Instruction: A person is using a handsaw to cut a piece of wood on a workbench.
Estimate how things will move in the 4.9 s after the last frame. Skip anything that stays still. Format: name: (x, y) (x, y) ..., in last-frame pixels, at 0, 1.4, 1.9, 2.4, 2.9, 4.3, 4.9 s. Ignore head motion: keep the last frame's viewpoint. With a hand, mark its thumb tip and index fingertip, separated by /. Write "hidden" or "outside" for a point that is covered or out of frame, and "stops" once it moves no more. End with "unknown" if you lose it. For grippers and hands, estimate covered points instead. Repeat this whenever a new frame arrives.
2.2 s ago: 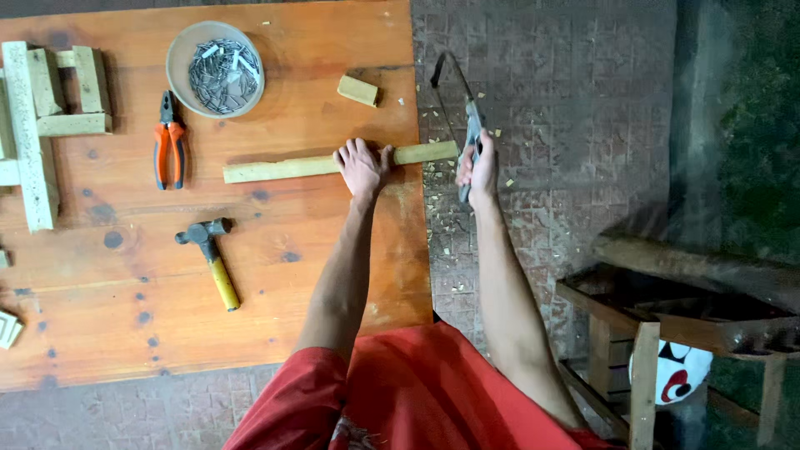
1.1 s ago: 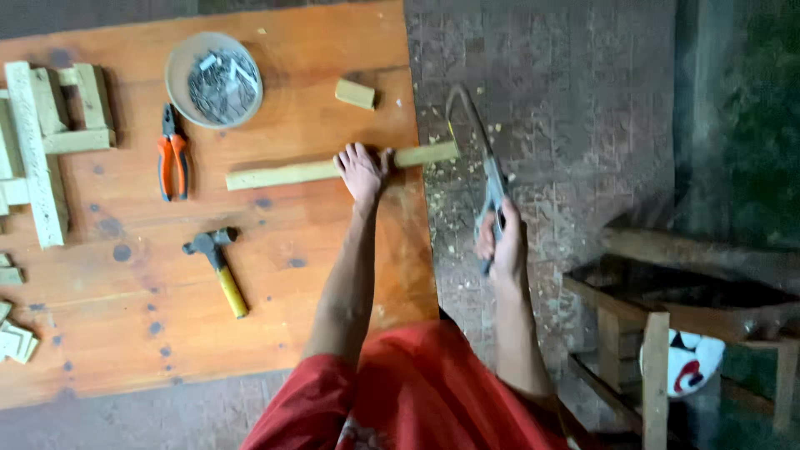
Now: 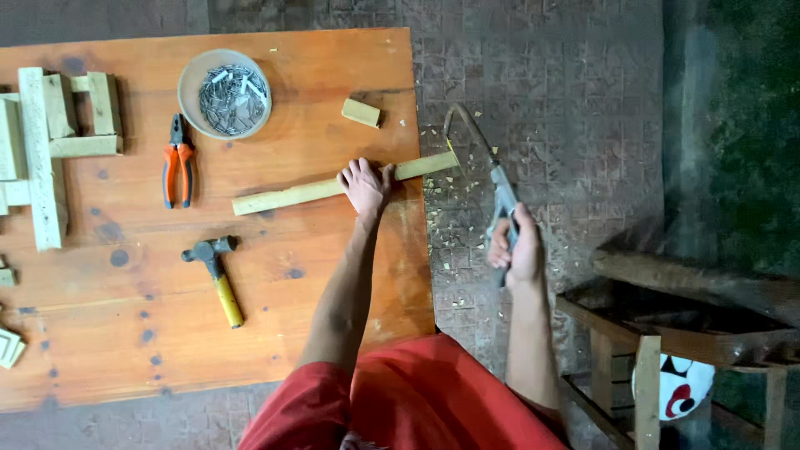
hacksaw with grey handle: (498, 181) (472, 148) (480, 172) (469, 141) (469, 156) (476, 162) (466, 140)
left hand: (391, 169)/(367, 166) (393, 166)/(366, 159) (391, 172)/(367, 168) (401, 180)/(376, 170) (405, 198)/(375, 180) (377, 157)/(373, 163) (410, 181)/(390, 161)
right hand: (529, 194)/(505, 244) (463, 170)/(463, 184) (471, 198)/(475, 224) (459, 163)/(459, 182) (456, 175)/(458, 192) (468, 192)/(470, 215) (458, 165)/(458, 184)

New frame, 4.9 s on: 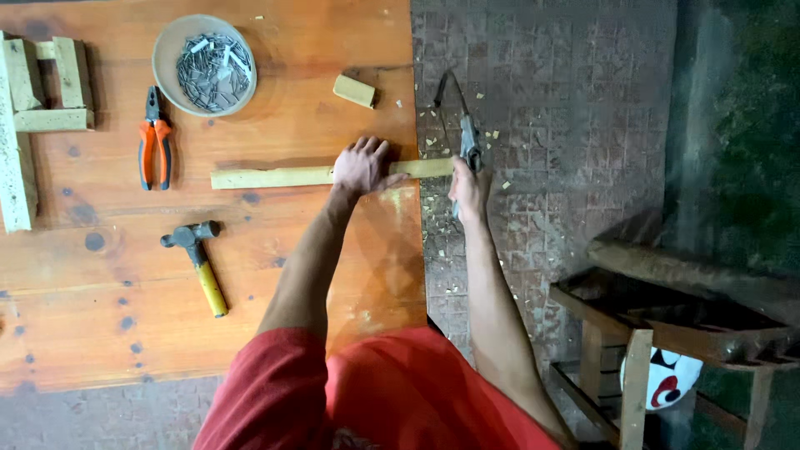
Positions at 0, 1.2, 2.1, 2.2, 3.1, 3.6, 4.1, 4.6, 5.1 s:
hacksaw with grey handle: (466, 131) (481, 193) (479, 165) (476, 152) (464, 133) (486, 183) (479, 171) (459, 134) (486, 177)
left hand: (405, 172)/(384, 149) (391, 184)/(387, 155) (389, 187)/(382, 151) (390, 186)/(382, 151) (387, 189)/(382, 151) (389, 187)/(383, 148) (380, 168)/(381, 142) (383, 183)/(379, 149) (385, 181)/(382, 147)
right hand: (456, 158)/(456, 179) (466, 234)/(466, 266) (465, 199)/(471, 228) (469, 178)/(476, 209) (454, 150)/(456, 174) (477, 214)/(478, 249) (466, 202)/(468, 228) (450, 148)/(455, 173) (473, 208)/(476, 239)

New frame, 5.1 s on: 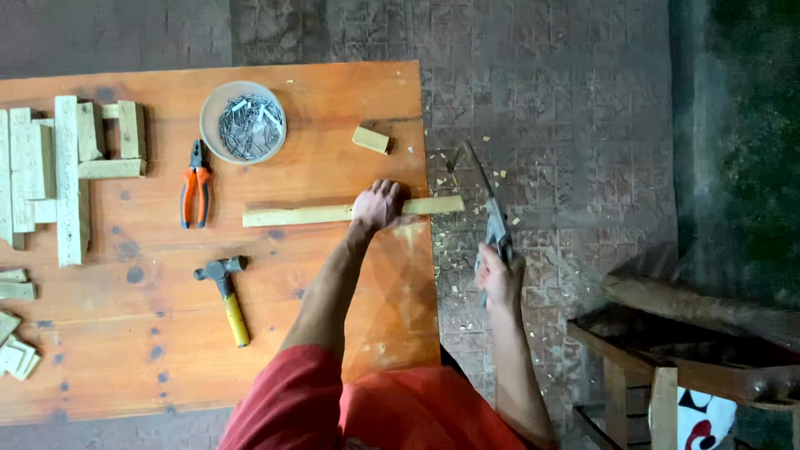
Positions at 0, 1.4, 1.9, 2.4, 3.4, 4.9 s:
hacksaw with grey handle: (492, 212) (491, 203) (479, 179) (478, 185) (482, 195) (485, 204)
right hand: (482, 241)/(486, 269) (478, 225)/(488, 250) (465, 233)/(464, 219) (464, 218)/(466, 236) (466, 229)/(468, 246) (477, 232)/(483, 258)

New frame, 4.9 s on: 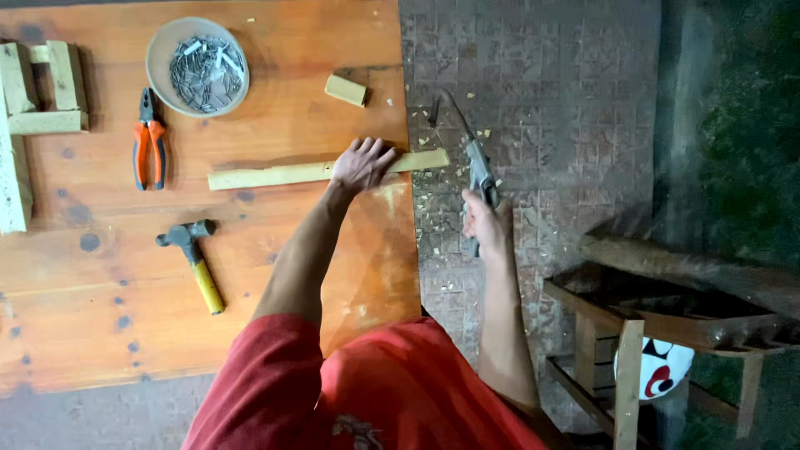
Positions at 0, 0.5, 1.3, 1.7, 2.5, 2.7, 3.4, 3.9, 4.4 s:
hacksaw with grey handle: (475, 159) (454, 125) (483, 188) (452, 128) (464, 138) (461, 130) (470, 134) (472, 151) (468, 149)
left hand: (385, 170)/(394, 151) (391, 170)/(398, 155) (386, 175)/(397, 154) (392, 176)/(394, 156) (397, 191)/(391, 163) (400, 188)/(389, 157) (401, 181)/(388, 150) (400, 176)/(398, 153) (400, 174)/(394, 151)
right hand: (465, 190)/(472, 217) (445, 133)/(451, 151) (469, 225)/(473, 254) (445, 140)/(449, 162) (473, 159)/(455, 190) (471, 152)/(454, 182) (482, 162)/(461, 191) (490, 181)/(466, 212) (478, 184)/(457, 215)

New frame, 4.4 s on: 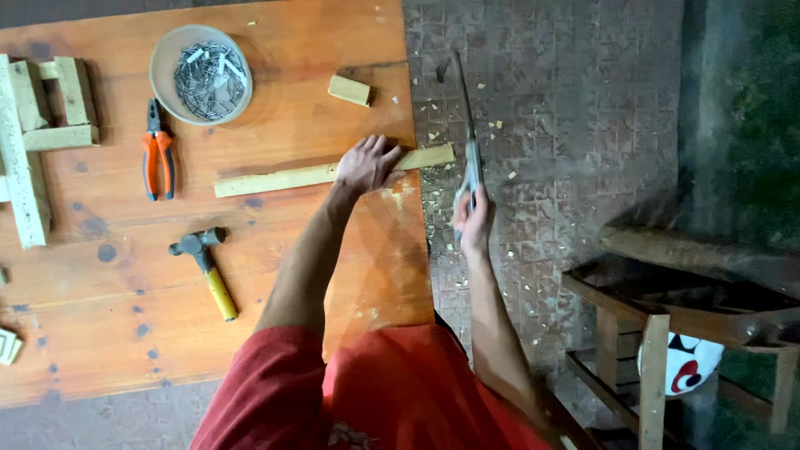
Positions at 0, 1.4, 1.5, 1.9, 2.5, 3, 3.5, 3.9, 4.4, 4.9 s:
hacksaw with grey handle: (471, 148) (458, 126) (462, 127) (479, 162) (474, 169) (451, 118) (465, 141) (472, 166) (460, 141) (481, 190)
left hand: (403, 175)/(396, 151) (400, 178)/(400, 155) (401, 173)/(402, 151) (403, 176)/(400, 153) (402, 172)/(399, 148) (403, 172)/(398, 148) (400, 181)/(401, 155) (398, 189)/(403, 163) (397, 190)/(407, 169) (399, 189)/(413, 161)
right hand: (483, 184)/(462, 217) (471, 124)/(461, 159) (476, 134)/(463, 174) (502, 174)/(480, 221) (493, 195)/(472, 236) (462, 98)/(455, 139) (467, 139)/(464, 172) (466, 186)/(471, 219) (452, 151)/(453, 173) (463, 220)/(466, 250)

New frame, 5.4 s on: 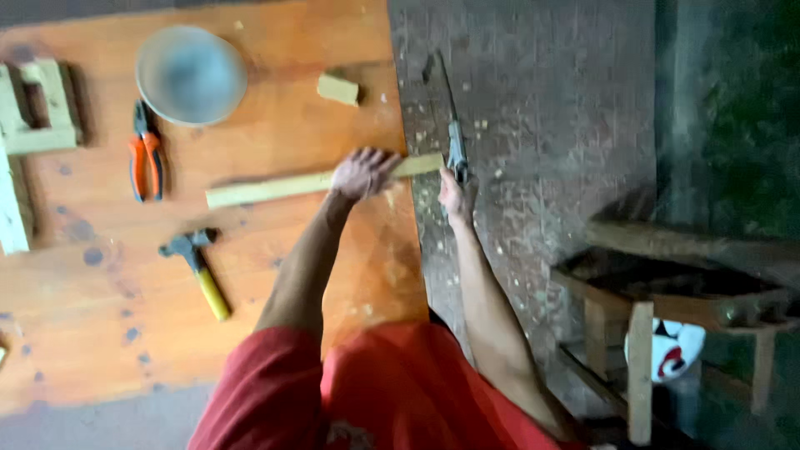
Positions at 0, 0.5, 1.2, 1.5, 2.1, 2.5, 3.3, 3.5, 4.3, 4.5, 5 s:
hacksaw with grey handle: (454, 134) (468, 194) (457, 138) (453, 121) (475, 171) (453, 123) (473, 159) (453, 124) (473, 209) (478, 183) (457, 136)
right hand: (443, 166)/(445, 184) (452, 238)/(456, 264) (450, 173)/(457, 197) (446, 156)/(452, 179) (466, 211)/(472, 232) (443, 156)/(445, 180) (464, 195)/(468, 220) (442, 152)/(444, 168) (461, 261)/(466, 286) (466, 231)/(472, 246) (441, 175)/(444, 187)

